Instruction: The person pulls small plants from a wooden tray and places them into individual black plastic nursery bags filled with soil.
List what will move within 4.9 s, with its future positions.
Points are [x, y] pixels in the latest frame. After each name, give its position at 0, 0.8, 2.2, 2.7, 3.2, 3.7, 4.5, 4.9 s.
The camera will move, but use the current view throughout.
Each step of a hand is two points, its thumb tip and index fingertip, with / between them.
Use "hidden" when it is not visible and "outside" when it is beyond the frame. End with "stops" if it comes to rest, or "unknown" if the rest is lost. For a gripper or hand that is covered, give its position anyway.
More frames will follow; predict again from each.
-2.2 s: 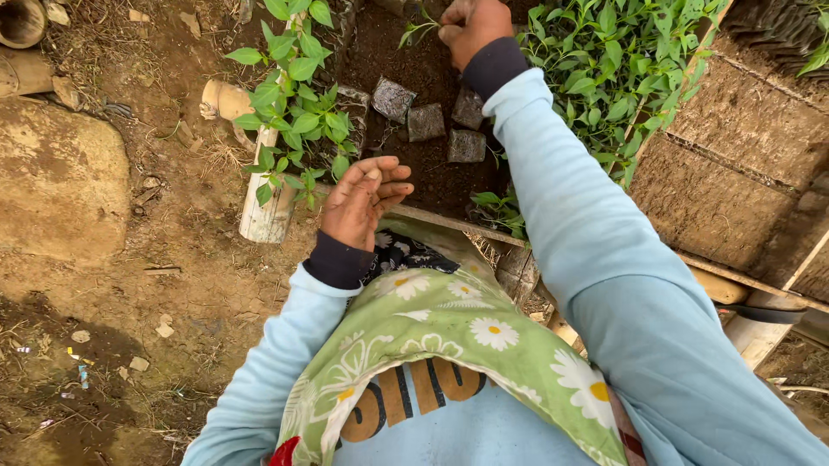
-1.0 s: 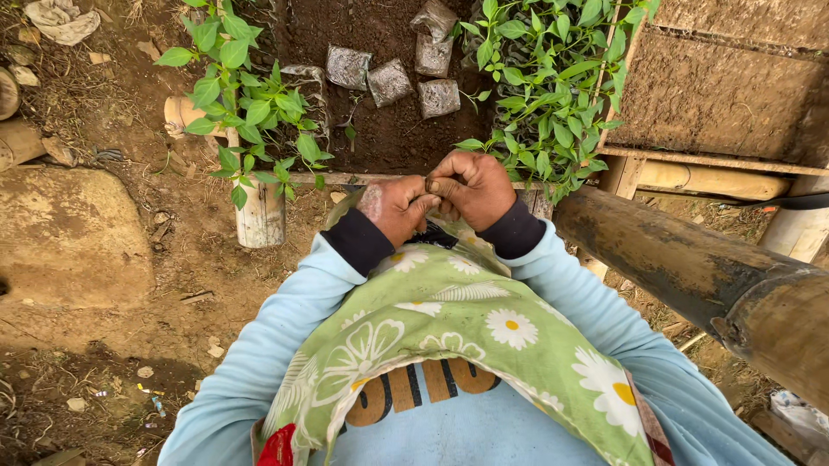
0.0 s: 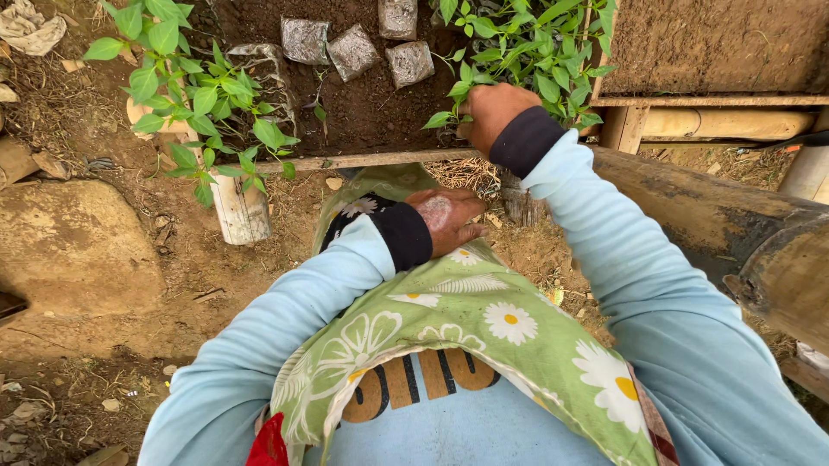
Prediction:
bunch of bagged seedlings: hidden hidden [364, 130] [366, 125] [345, 137] [329, 140] [342, 122] [344, 127]
soil-filled nursery bag: [409, 63] [409, 63] [409, 63] [409, 63] [404, 68] outside outside outside
nursery bag with a tiny sprout: hidden hidden hidden hidden hidden hidden outside [446, 20]
left hand: [482, 230]/[477, 217] [471, 201]/[473, 196] [337, 117]/[372, 100] [327, 109]/[368, 101] [297, 128]/[335, 108] [282, 149]/[319, 118] [294, 103]/[331, 89] [291, 114]/[328, 99]
right hand: [461, 129]/[464, 115] [465, 118]/[480, 95] [466, 34]/[467, 14] [393, 86]/[396, 82] [411, 68]/[417, 62] outside [463, 30]/outside [457, 52]/[463, 35]

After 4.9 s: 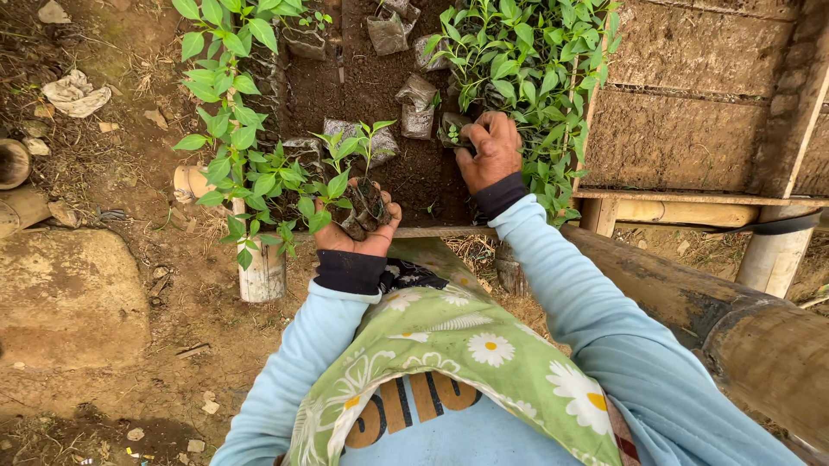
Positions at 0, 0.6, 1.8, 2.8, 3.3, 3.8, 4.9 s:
bunch of bagged seedlings: [364, 207] [367, 209] [372, 202] [379, 222] [353, 215] [434, 107] [687, 7]
nursery bag with a tiny sprout: [453, 131] [410, 155] [410, 155] hidden hidden hidden hidden
left hand: [322, 195]/[353, 184] [326, 198]/[356, 188] [335, 195]/[365, 177] [343, 202]/[368, 192] [318, 201]/[333, 160] [387, 105]/[412, 77] outside
right hand: [459, 151]/[465, 139] [499, 95]/[491, 66] [468, 106]/[479, 86] [397, 212]/[414, 166] [353, 214]/[366, 147] [434, 143]/[441, 61] [663, 3]/outside

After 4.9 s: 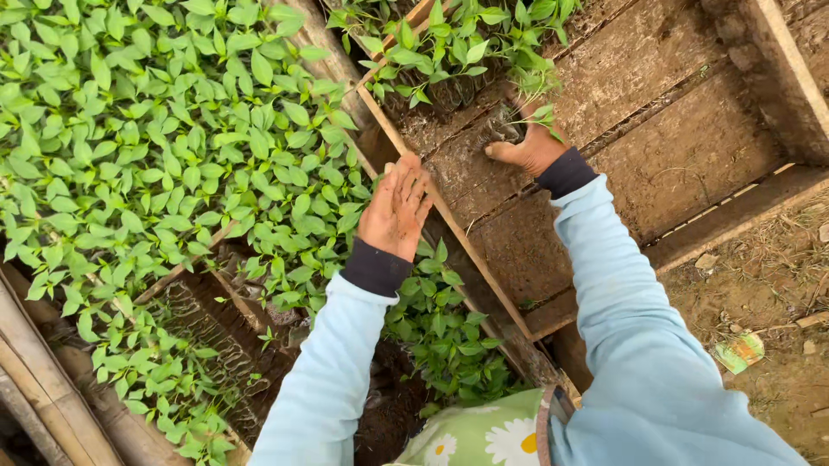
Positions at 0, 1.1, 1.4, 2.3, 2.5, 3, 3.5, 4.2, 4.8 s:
bunch of bagged seedlings: [506, 126] [519, 105] [435, 118] [436, 131] [428, 113] [428, 113] hidden hidden hidden
left hand: [387, 176]/[405, 156] [444, 80]/[442, 80] [404, 98]/[398, 82] [318, 304]/[323, 274] [319, 317]/[324, 287] [323, 329]/[330, 298] [318, 414]/[326, 387] [320, 443]/[319, 425] [312, 453]/[313, 438]
right hand: [481, 142]/[508, 89] [498, 136]/[513, 70] [409, 130]/[443, 77] [428, 150]/[462, 113] [447, 135]/[459, 112] [441, 157]/[433, 157] [404, 109]/[421, 120] [360, 381]/[360, 379] [387, 290]/[367, 261]

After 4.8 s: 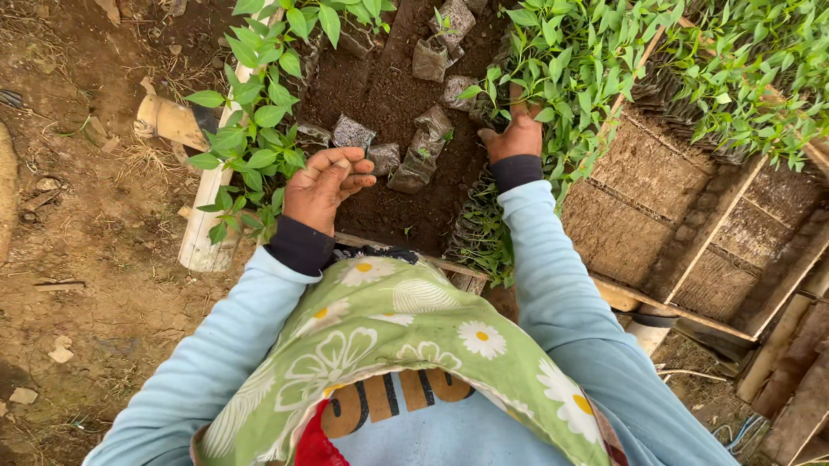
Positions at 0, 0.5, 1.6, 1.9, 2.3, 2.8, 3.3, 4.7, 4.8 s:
bunch of bagged seedlings: hidden [505, 99] [357, 152] [354, 152] [364, 159] [386, 169] [423, 151] [617, 108] [615, 109]
left hand: [347, 164]/[360, 154] [373, 185]/[389, 178] [308, 128]/[366, 136] [303, 129]/[370, 133] [319, 136]/[375, 131] [345, 149]/[381, 135] [392, 141]/[415, 106] [512, 125]/[525, 130] [509, 132]/[522, 134]
right hand: [482, 131]/[513, 96] [482, 134]/[507, 104] [464, 99]/[477, 103] [470, 95]/[478, 90] [427, 110]/[430, 95] [423, 158]/[422, 139] [449, 148]/[459, 106] [623, 123]/[634, 122] [621, 124]/[635, 115]

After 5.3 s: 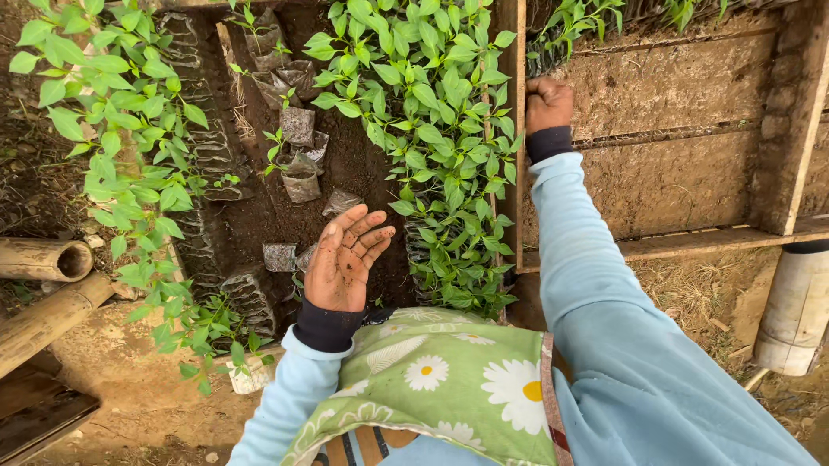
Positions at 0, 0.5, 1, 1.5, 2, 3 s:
bunch of bagged seedlings: hidden hidden [373, 98] [381, 93] [378, 95] [278, 260]
left hand: [334, 230]/[363, 211] [275, 267]/[297, 240] [260, 294]/[277, 269] [262, 299]/[280, 275] [291, 290]/[306, 266] [251, 259]/[268, 228]
right hand: [538, 97]/[523, 95] [537, 44]/[528, 36] [388, 121]/[391, 105] [384, 123]/[402, 79] [387, 126]/[391, 88] [281, 249]/[283, 216]

